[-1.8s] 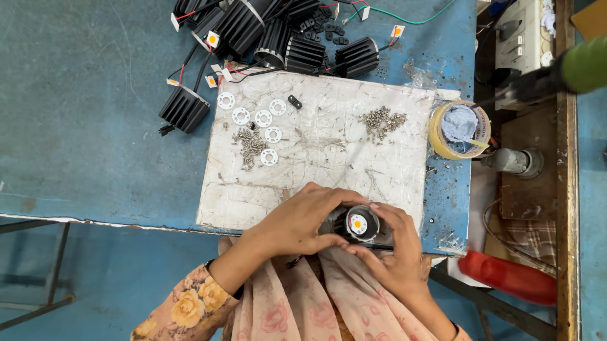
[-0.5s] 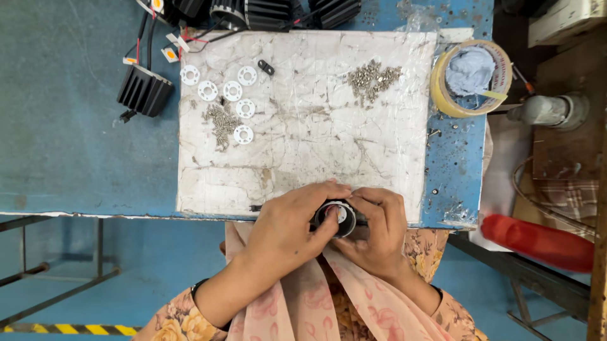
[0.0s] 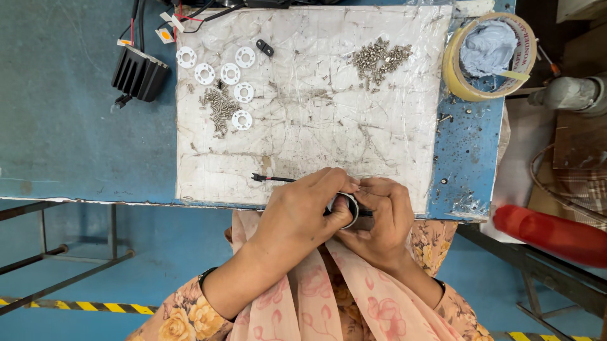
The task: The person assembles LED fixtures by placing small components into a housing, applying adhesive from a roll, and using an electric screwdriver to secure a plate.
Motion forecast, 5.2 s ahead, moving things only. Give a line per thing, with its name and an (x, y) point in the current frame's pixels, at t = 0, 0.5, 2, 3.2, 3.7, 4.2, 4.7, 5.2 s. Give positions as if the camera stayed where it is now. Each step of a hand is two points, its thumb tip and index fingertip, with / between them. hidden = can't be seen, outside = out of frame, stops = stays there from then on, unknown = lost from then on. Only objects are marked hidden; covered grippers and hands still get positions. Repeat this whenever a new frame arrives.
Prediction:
black round LED housing with white plate: (344, 209) (344, 209) (337, 205) (344, 189) (345, 186) stops
green electric screwdriver: outside outside outside (495, 246) (488, 236) (481, 226) (469, 210) (528, 224)
left hand: (344, 198)/(344, 187) (343, 198)/(344, 188) (335, 231)/(337, 174) (341, 214)/(333, 193) (338, 208)/(332, 193) (338, 206)/(331, 191) (338, 210)/(333, 191) (340, 210)/(332, 190)
right hand: (332, 207)/(360, 192) (331, 206)/(360, 192) (380, 238)/(415, 172) outside unknown

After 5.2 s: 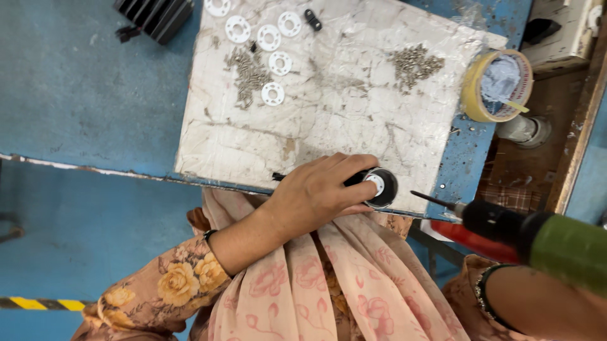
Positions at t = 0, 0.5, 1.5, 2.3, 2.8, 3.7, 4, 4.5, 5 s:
green electric screwdriver: (555, 244) outside stops
left hand: (365, 211)/(367, 191) (361, 209)/(372, 189) (353, 201)/(365, 199) (360, 182)/(368, 180) (360, 189)/(363, 192) (365, 206)/(376, 184) (362, 199)/(374, 186) (359, 214)/(380, 178) (372, 187)/(379, 161)
right hand: (533, 262)/(554, 227) (385, 228)/(417, 205) (374, 209)/(384, 180) (366, 213)/(382, 181) (372, 210)/(381, 181) (374, 207)/(382, 178) (368, 212)/(392, 177) (363, 212)/(397, 168) (344, 197)/(388, 172)

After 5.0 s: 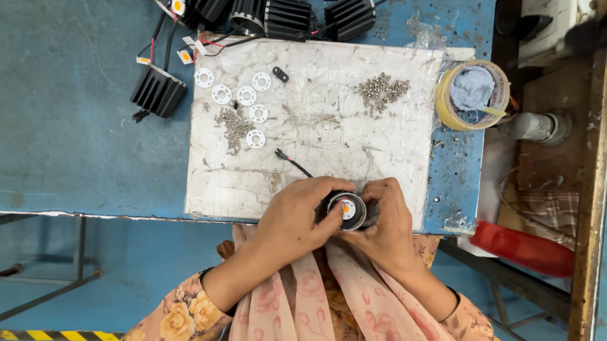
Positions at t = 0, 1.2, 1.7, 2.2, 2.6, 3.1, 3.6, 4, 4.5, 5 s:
black finned housing with wires: (157, 91) (157, 91) (157, 91) (157, 91) (157, 91) (157, 91) (157, 91) (157, 91) (158, 95) (129, 66)
left hand: (343, 210)/(349, 186) (352, 204)/(341, 192) (352, 203)/(340, 193) (347, 206)/(342, 187) (343, 223)/(341, 181) (348, 200)/(346, 191) (349, 202)/(342, 156) (208, 110)/(215, 97) (185, 109)/(143, 75) (150, 82)/(113, 40)
right hand: (334, 222)/(366, 195) (342, 231)/(355, 217) (341, 227)/(357, 212) (340, 226)/(355, 210) (341, 227)/(353, 212) (339, 223)/(366, 204) (342, 236)/(373, 205) (361, 225)/(379, 197) (370, 234)/(377, 196) (364, 232)/(370, 194)

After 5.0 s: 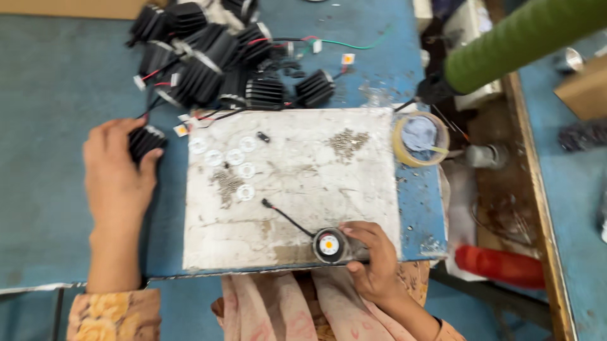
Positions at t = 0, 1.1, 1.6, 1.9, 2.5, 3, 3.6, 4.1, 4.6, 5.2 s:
black round LED housing with white plate: (329, 244) (373, 252) (363, 257) (350, 254) (352, 251) (356, 249) (341, 248) (341, 246) (340, 248) (338, 252)
black finned housing with wires: (145, 143) (167, 153) stops
left hand: (162, 154)/(139, 125) (323, 246)/(331, 205) (361, 276)/(362, 226) (353, 271)/(348, 222) (354, 265)/(352, 220) (363, 266)/(360, 221) (351, 267)/(350, 225) (350, 266)/(347, 221) (362, 290)/(365, 257) (347, 292)/(349, 278)
right hand: (348, 263)/(350, 230) (392, 270)/(385, 238) (500, 264)/(486, 262) (412, 256)/(401, 255) (379, 250)/(373, 250) (351, 243)/(348, 244) (365, 241)/(364, 243) (374, 264)/(375, 266) (400, 305)/(399, 299) (437, 330)/(410, 305)

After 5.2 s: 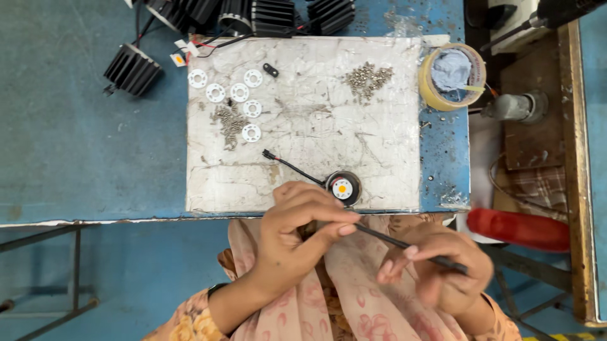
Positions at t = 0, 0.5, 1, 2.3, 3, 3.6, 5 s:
thin black screwdriver bit: (403, 245) (377, 187) (371, 188) (387, 183) (381, 186) (350, 188) (369, 184)
left hand: (351, 230)/(354, 216) (357, 214)/(341, 161) (351, 211)/(335, 189) (350, 211)/(336, 197) (351, 215)/(336, 199) (350, 214)/(340, 195) (348, 211)/(338, 189)
right hand: (448, 269)/(418, 243) (382, 181)/(378, 189) (364, 183)/(371, 188) (397, 177)/(389, 185) (395, 184)/(385, 190) (346, 186)/(355, 190) (355, 180)/(364, 181)

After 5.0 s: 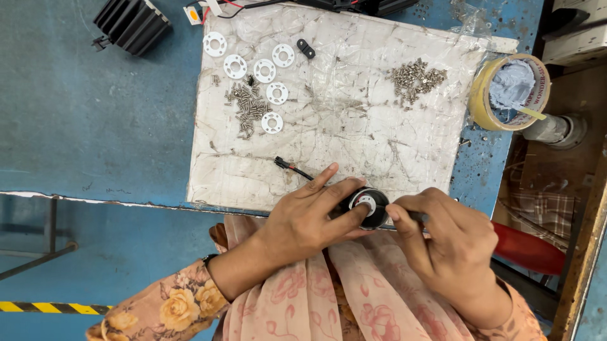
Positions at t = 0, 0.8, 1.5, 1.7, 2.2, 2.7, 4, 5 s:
thin black screwdriver bit: (406, 213) (406, 224) (414, 225) (412, 229) (417, 226) (411, 215) (389, 212) (387, 213)
right hand: (391, 205)/(400, 206) (386, 211)/(401, 213) (421, 213)/(412, 216) (420, 220)/(411, 219) (414, 219)/(414, 219) (396, 205)/(399, 205) (415, 240)/(415, 227) (406, 227)/(406, 221)

